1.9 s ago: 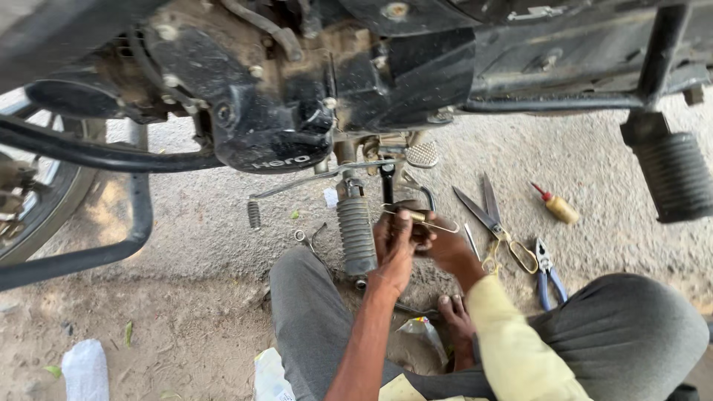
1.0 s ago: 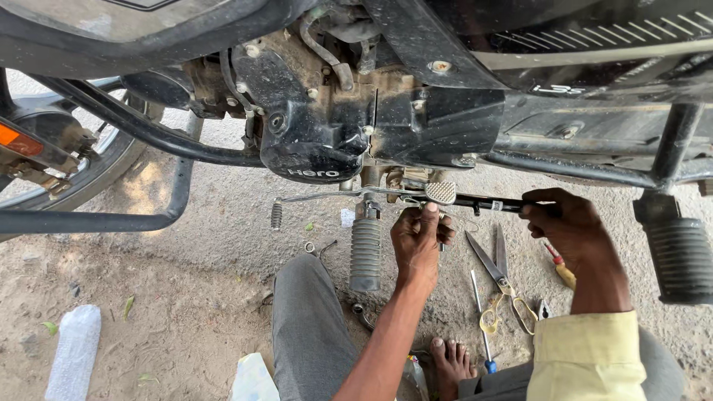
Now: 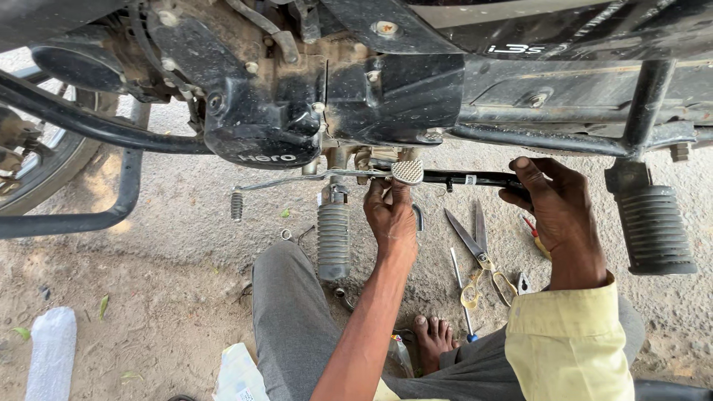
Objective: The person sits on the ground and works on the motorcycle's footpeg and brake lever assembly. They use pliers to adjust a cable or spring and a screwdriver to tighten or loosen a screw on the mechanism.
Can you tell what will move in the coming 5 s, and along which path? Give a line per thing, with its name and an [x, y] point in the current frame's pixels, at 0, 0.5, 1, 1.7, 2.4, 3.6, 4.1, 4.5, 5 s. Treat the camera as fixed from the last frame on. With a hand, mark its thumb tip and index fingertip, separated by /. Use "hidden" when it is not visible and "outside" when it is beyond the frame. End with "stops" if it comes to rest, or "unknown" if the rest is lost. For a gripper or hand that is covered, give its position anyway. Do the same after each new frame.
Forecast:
blue-handled pliers: [524, 285] [524, 285] [524, 285] [524, 285] [524, 285] [536, 304] [480, 246] [470, 256] [467, 238]
metal coil spring with hooks: [394, 184] hidden hidden [376, 188] hidden hidden hidden hidden [421, 184]
left hand: [401, 176]/[404, 184] [405, 184]/[409, 183] [473, 193]/[472, 173] [382, 184]/[381, 188] [409, 183]/[415, 174] [413, 182]/[419, 178] [415, 185]/[420, 173] [414, 186]/[421, 181] [414, 184]/[411, 163]
right hand: [521, 162]/[516, 166] [575, 157]/[539, 167] [599, 190]/[563, 187] [611, 183]/[554, 180] [620, 189]/[556, 181] [518, 299]/[523, 313] [468, 296]/[478, 270] [440, 311]/[447, 279] [449, 299]/[472, 244]

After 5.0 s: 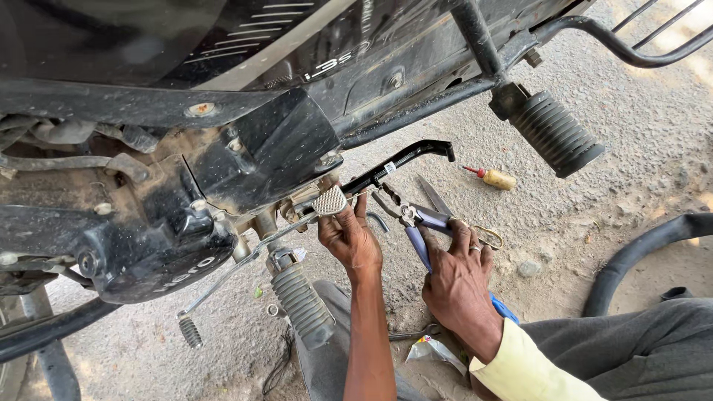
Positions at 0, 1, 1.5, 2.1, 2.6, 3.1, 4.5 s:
blue-handled pliers: [416, 222] [410, 216] [413, 224] [413, 219] [411, 226] [413, 224] [438, 228]
right hand: [435, 282]/[424, 223] [445, 264]/[430, 226] [443, 280]/[431, 231] [450, 263]/[439, 228] [436, 285]/[433, 235] [440, 266]/[438, 235] [467, 272]/[452, 235]

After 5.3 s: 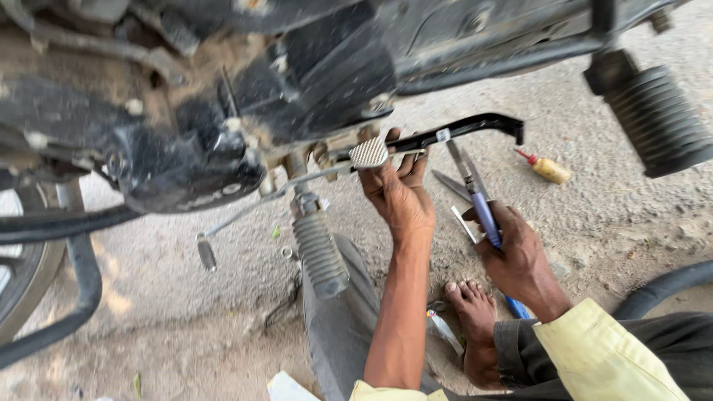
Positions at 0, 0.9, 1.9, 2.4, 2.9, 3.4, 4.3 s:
blue-handled pliers: [475, 192] [460, 200] [449, 193] [468, 178] [485, 191] [453, 195] [444, 196]
right hand: [485, 242]/[474, 213] [485, 264]/[476, 209] [467, 258]/[461, 210] [504, 205]/[477, 170] [504, 252]/[501, 200] [470, 260]/[466, 200] [456, 247]/[462, 208]

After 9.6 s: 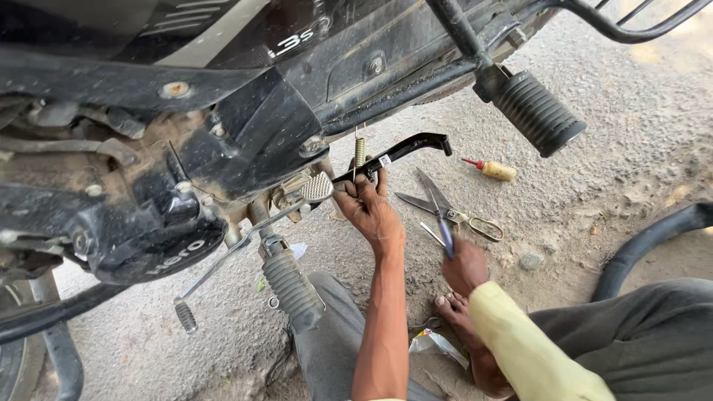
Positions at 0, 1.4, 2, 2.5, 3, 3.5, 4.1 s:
blue-handled pliers: [443, 226] [447, 141] [450, 141] [452, 139] stops
metal coil spring with hooks: [360, 151] [372, 198] [345, 214] [335, 211] [334, 199] [326, 195] [329, 197]
left hand: [359, 178]/[357, 181] [383, 198]/[369, 186] [337, 207]/[342, 194] [323, 208]/[325, 207] [320, 195]/[326, 192] [328, 188]/[334, 188] [330, 203]/[333, 195]
right hand: [446, 241]/[446, 238] [445, 142]/[425, 136] [449, 141]/[428, 132] stops

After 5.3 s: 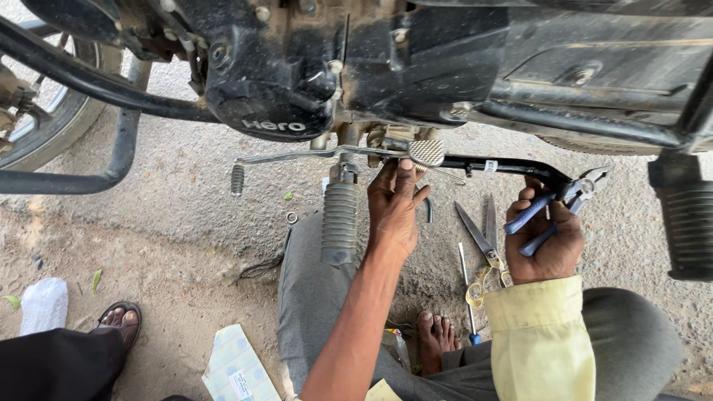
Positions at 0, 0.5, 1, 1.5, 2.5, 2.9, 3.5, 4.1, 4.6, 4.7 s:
blue-handled pliers: [561, 205] [544, 213] [535, 262] [454, 261] [450, 237] [456, 231] [459, 234] [468, 229] stops
left hand: [412, 166]/[416, 161] [407, 169]/[411, 160] [408, 172]/[408, 160] [403, 177]/[410, 168] stops
right hand: [560, 200]/[549, 180] [545, 211]/[534, 193] [513, 294]/[515, 268] [455, 324]/[442, 286] [466, 303]/[428, 250] [484, 292]/[434, 245] [484, 293]/[436, 250] [505, 287]/[452, 248] stops

